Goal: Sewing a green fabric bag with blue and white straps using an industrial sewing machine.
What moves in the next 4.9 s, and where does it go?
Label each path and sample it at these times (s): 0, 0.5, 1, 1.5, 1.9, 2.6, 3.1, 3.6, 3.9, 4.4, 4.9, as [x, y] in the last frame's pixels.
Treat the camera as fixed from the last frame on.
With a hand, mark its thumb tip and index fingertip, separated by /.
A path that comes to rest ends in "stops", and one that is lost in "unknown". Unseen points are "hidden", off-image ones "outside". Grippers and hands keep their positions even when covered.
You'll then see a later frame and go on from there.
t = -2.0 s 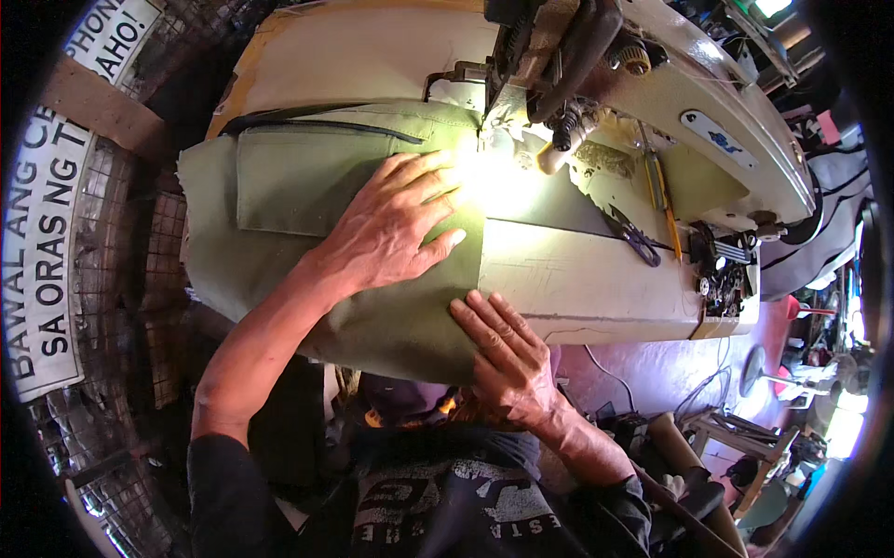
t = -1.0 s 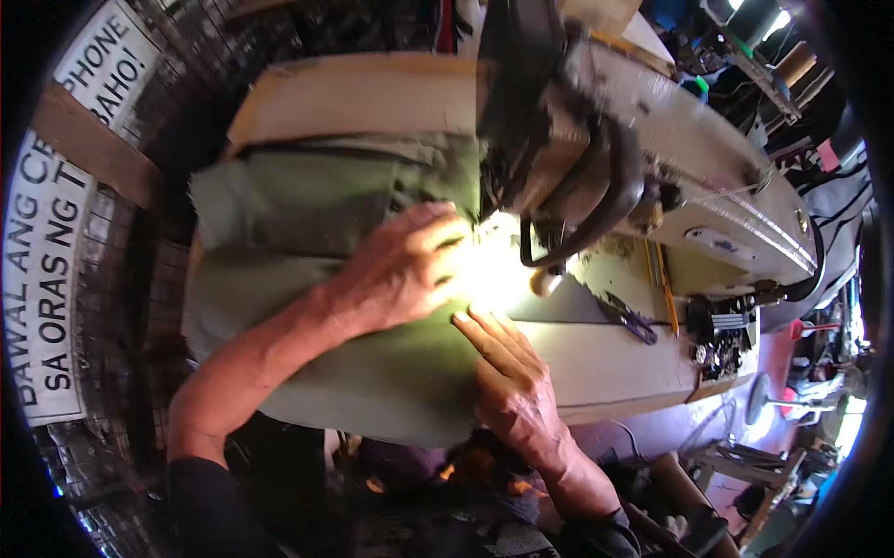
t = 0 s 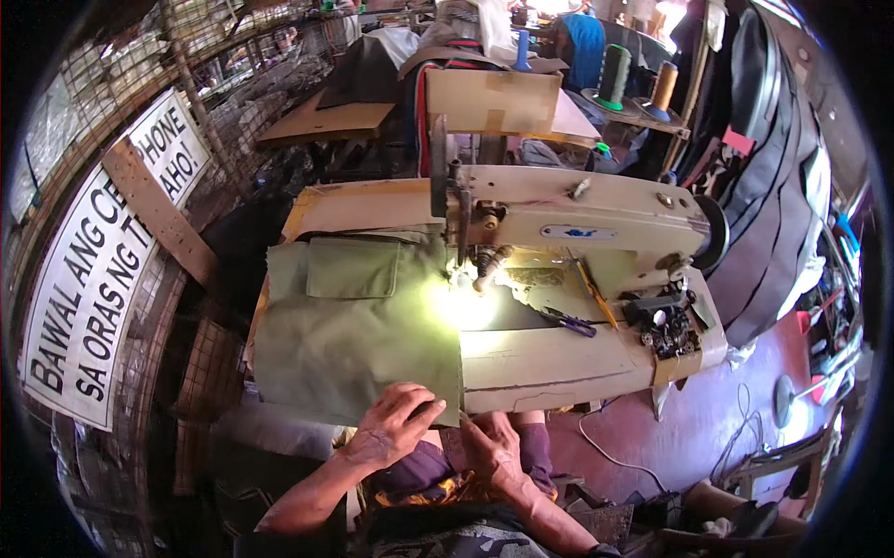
green fabric bag panel with pocket: [360, 324] [369, 336] [376, 343] [375, 343] [369, 335] [360, 331] [361, 327] [361, 325] [360, 325] [363, 307] [365, 298]
left hand: [424, 422]/[444, 404] [433, 434]/[441, 411] [435, 434]/[448, 418] [436, 441]/[448, 421] [442, 440]/[448, 418] [422, 417]/[435, 391] [419, 428]/[423, 389] [452, 352]/[448, 320] [443, 347]/[445, 319] [446, 325]/[449, 304] [446, 338]/[446, 311]
right hand: [464, 437]/[459, 414] [453, 431]/[464, 416] [451, 431]/[452, 416] [453, 434]/[453, 418] [450, 437]/[458, 415] [470, 432]/[452, 405] [462, 437]/[448, 410] [463, 434]/[448, 410] [464, 433]/[449, 410] [464, 409]/[450, 386] [465, 395]/[451, 370]

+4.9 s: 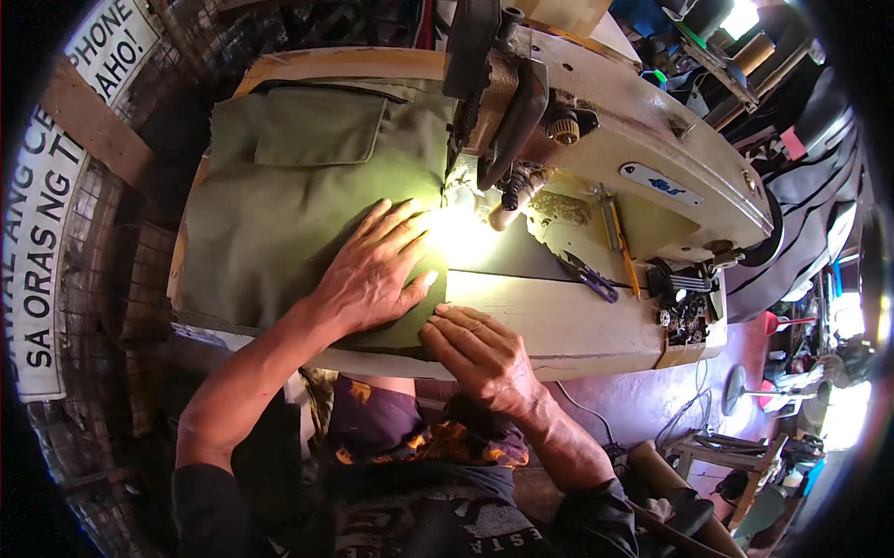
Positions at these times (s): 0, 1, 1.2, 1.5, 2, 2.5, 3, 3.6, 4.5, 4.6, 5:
green fabric bag panel with pocket: [319, 209] [315, 179] [314, 178] [317, 186] [320, 198] [315, 190] [320, 179] [315, 190] [334, 156] [336, 149] [345, 125]
left hand: [428, 273]/[432, 234] [400, 314]/[419, 290] [397, 315]/[415, 297] [400, 317]/[418, 296] [405, 316]/[415, 302] [417, 301]/[423, 285] [429, 262]/[434, 238] [421, 291]/[431, 245] [428, 250]/[435, 204] [428, 240]/[435, 196] [428, 216]/[443, 177]
right hand: [446, 359]/[432, 326] [444, 329]/[434, 297] [444, 329]/[436, 297] [442, 329]/[436, 295] [463, 346]/[465, 325] [441, 357]/[442, 315] [440, 359]/[442, 318] [447, 361]/[446, 318] [459, 327]/[455, 269] [461, 321]/[459, 264] [456, 292]/[463, 232]

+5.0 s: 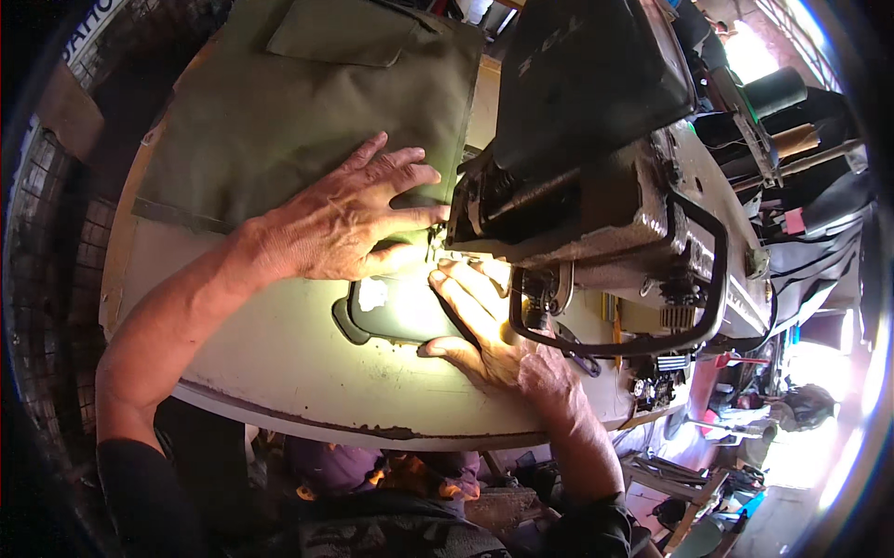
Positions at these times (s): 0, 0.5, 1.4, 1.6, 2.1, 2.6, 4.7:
green fabric bag panel with pocket: [319, 123] [308, 119] [309, 118] [303, 117] [248, 332] [249, 342] [272, 387]
left hand: [407, 259]/[433, 211] [412, 236]/[438, 203] [400, 173]/[420, 143] [336, 144]/[353, 104] [290, 372]/[267, 306] [391, 305]/[413, 266] [348, 507]/[354, 505]
right hand: [432, 359]/[448, 287] [789, 254]/[786, 249] [762, 320]/[771, 312] [770, 318]/[774, 307] [382, 435]/[367, 411] [368, 443]/[349, 418] [382, 516]/[373, 472]

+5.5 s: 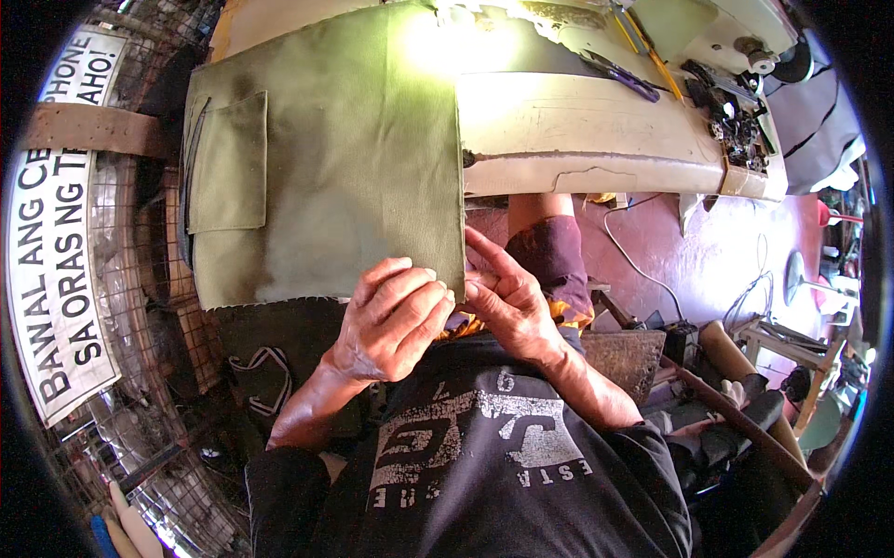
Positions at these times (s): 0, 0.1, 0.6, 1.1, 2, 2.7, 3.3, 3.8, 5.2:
green fabric bag panel with pocket: [332, 162] [332, 162] [334, 162] [333, 161] [302, 151] [323, 144] [322, 116] [319, 98] [323, 48]
left hand: [442, 308]/[448, 297] [443, 309]/[449, 298] [442, 305]/[447, 297] [437, 311]/[442, 291] [385, 257]/[388, 231] [426, 117]/[431, 57] [429, 90]/[431, 35] [434, 112]/[437, 71] [436, 87]/[435, 43]
right hand: [468, 289]/[462, 231] [466, 292]/[455, 241] [487, 283]/[451, 260] [480, 315]/[462, 246] [467, 311]/[448, 281] [477, 311]/[457, 290] [473, 262]/[457, 242] [476, 256]/[452, 220] [478, 142]/[460, 115]

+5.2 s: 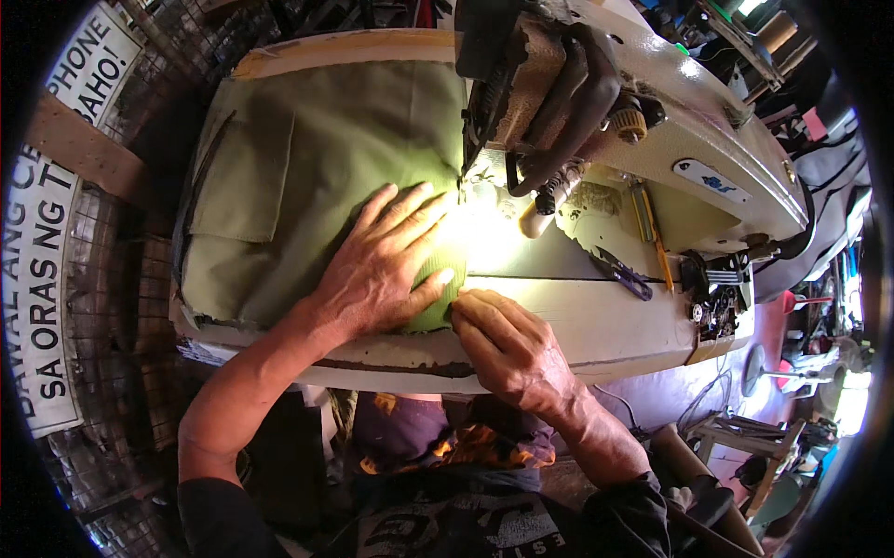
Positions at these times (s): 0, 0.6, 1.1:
green fabric bag panel with pocket: [332, 198] [335, 176] [338, 150]
left hand: [443, 272]/[451, 219] [439, 274]/[454, 237] [443, 235]/[455, 204]
right hand: [476, 344]/[464, 319] [479, 320]/[463, 288] [490, 278]/[462, 246]

